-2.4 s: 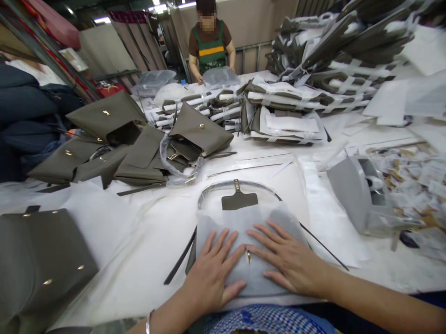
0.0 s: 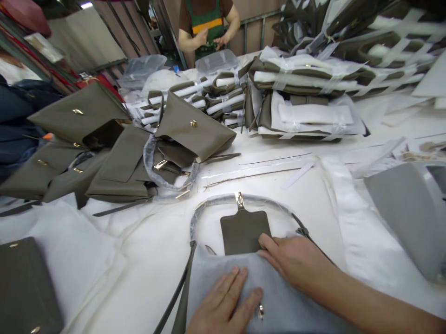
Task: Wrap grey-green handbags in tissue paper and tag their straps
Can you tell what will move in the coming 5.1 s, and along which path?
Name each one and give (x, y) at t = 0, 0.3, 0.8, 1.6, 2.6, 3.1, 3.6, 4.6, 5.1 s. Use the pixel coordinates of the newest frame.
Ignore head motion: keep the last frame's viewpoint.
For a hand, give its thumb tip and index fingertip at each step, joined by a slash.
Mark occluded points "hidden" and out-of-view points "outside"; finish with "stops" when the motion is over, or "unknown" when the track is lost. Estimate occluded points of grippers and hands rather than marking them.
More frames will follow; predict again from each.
grey-green handbag in tissue paper: (258, 292) (266, 307) (265, 322) (257, 316) hidden hidden outside (260, 330) (263, 313)
left hand: (254, 330)/(257, 290) outside/(260, 295) outside/(261, 304) outside unknown
right hand: (261, 251)/(268, 251) (259, 244)/(264, 240) (251, 261)/(236, 250) (278, 310)/(248, 300) unknown

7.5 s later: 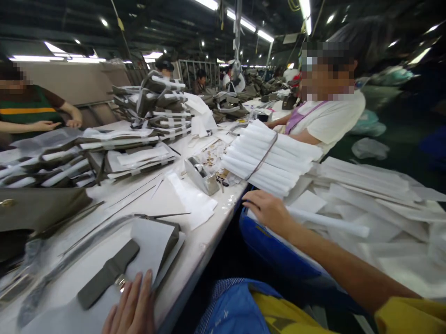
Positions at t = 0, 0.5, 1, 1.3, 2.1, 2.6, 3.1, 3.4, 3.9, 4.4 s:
grey-green handbag in tissue paper: (122, 276) (121, 276) (120, 276) (100, 312) (104, 311) (107, 295) (110, 295) (108, 298) (110, 289) (108, 284)
white foam roll: (169, 259) (169, 260) (168, 261) outside outside outside outside hidden hidden hidden
flat white foam strip: hidden (313, 203) (356, 160) (149, 275) (91, 289) (108, 307) (107, 308) (110, 308) (110, 300) (109, 293)
right hand: (245, 204)/(241, 201) (317, 205)/(316, 193) (395, 179)/(407, 164) (207, 235)/(210, 236) (131, 281)/(100, 279) (139, 289)/(112, 304) (132, 291)/(111, 299) (136, 294)/(114, 300) (161, 286)/(121, 286) (164, 263)/(126, 270)

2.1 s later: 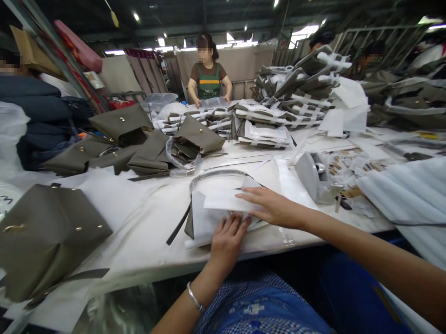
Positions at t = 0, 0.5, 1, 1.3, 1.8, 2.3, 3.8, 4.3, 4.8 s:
grey-green handbag in tissue paper: (223, 215) (225, 209) (228, 210) (230, 211) (230, 207) (230, 204) (230, 205) (228, 207) (222, 210)
flat white foam strip: (230, 199) (225, 215) (226, 216) (228, 217) (228, 213) (229, 209) (231, 206) (230, 207) (224, 210)
left hand: (241, 231)/(249, 219) (243, 233)/(247, 223) (240, 234)/(245, 223) (239, 234)/(246, 220) (235, 228)/(241, 209) (238, 223)/(239, 205) (240, 218)/(245, 204) (239, 219)/(248, 205) (231, 222)/(241, 209)
right hand: (248, 214)/(235, 198) (243, 223)/(229, 216) (241, 220)/(228, 213) (241, 223)/(229, 215) (252, 234)/(237, 211) (258, 222)/(242, 205) (261, 213)/(250, 207) (277, 215)/(275, 208) (265, 221)/(265, 210)

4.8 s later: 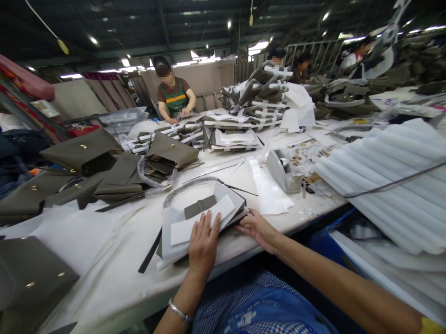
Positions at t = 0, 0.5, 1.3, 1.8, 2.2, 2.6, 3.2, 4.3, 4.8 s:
flat white foam strip: (203, 221) (197, 220) (192, 219) (191, 218) (201, 217) (201, 217) (199, 216) (195, 216) (201, 226)
left hand: (213, 231)/(219, 216) (210, 230)/(211, 212) (206, 227)/(205, 209) (205, 226)/(202, 208) (211, 229)/(216, 211) (212, 228)/(217, 211) (209, 228)/(213, 208) (205, 228)/(208, 207) (213, 233)/(219, 215)
right hand: (242, 222)/(242, 211) (242, 214)/(239, 205) (257, 219)/(251, 220) (230, 237)/(228, 213) (229, 236)/(224, 225) (241, 243)/(232, 234) (245, 233)/(243, 223) (222, 224)/(218, 219) (236, 223)/(220, 215)

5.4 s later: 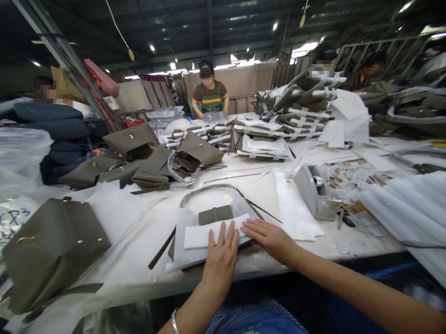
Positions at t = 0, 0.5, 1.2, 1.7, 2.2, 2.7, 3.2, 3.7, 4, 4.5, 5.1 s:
left hand: (237, 248)/(239, 230) (239, 246)/(240, 228) (238, 244)/(242, 226) (235, 246)/(243, 225) (233, 248)/(243, 225) (239, 247)/(246, 226) (240, 247)/(246, 226) (239, 246)/(246, 226) (239, 247)/(246, 226) (239, 247)/(248, 227) (240, 248)/(247, 230)
right hand: (254, 238)/(241, 231) (224, 196)/(228, 194) (225, 191)/(228, 192) (244, 211)/(233, 211) (256, 234)/(246, 236) (268, 258)/(260, 251) (264, 250)/(259, 247) (266, 247)/(254, 243) (264, 249)/(257, 249) (270, 269)/(262, 270) (267, 259)/(261, 261)

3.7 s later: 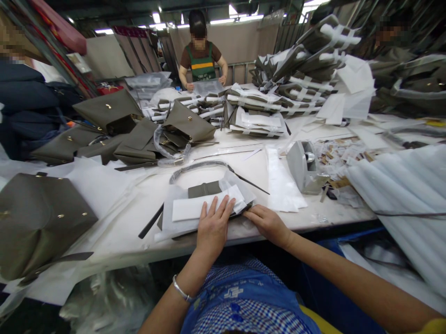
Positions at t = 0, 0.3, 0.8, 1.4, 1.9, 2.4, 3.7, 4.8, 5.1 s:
piece of clear tape: hidden hidden (244, 236) (244, 231) (246, 235) (248, 238) (233, 196) hidden hidden
piece of clear tape: hidden hidden hidden hidden hidden hidden hidden (318, 165) (328, 188)
right hand: (251, 218)/(241, 215) (249, 220)/(243, 220) (253, 236)/(246, 237) (251, 228)/(246, 230) (251, 228)/(241, 229) (255, 228)/(243, 232) (234, 199)/(237, 200) (322, 150)/(321, 154) (337, 175)/(336, 178)

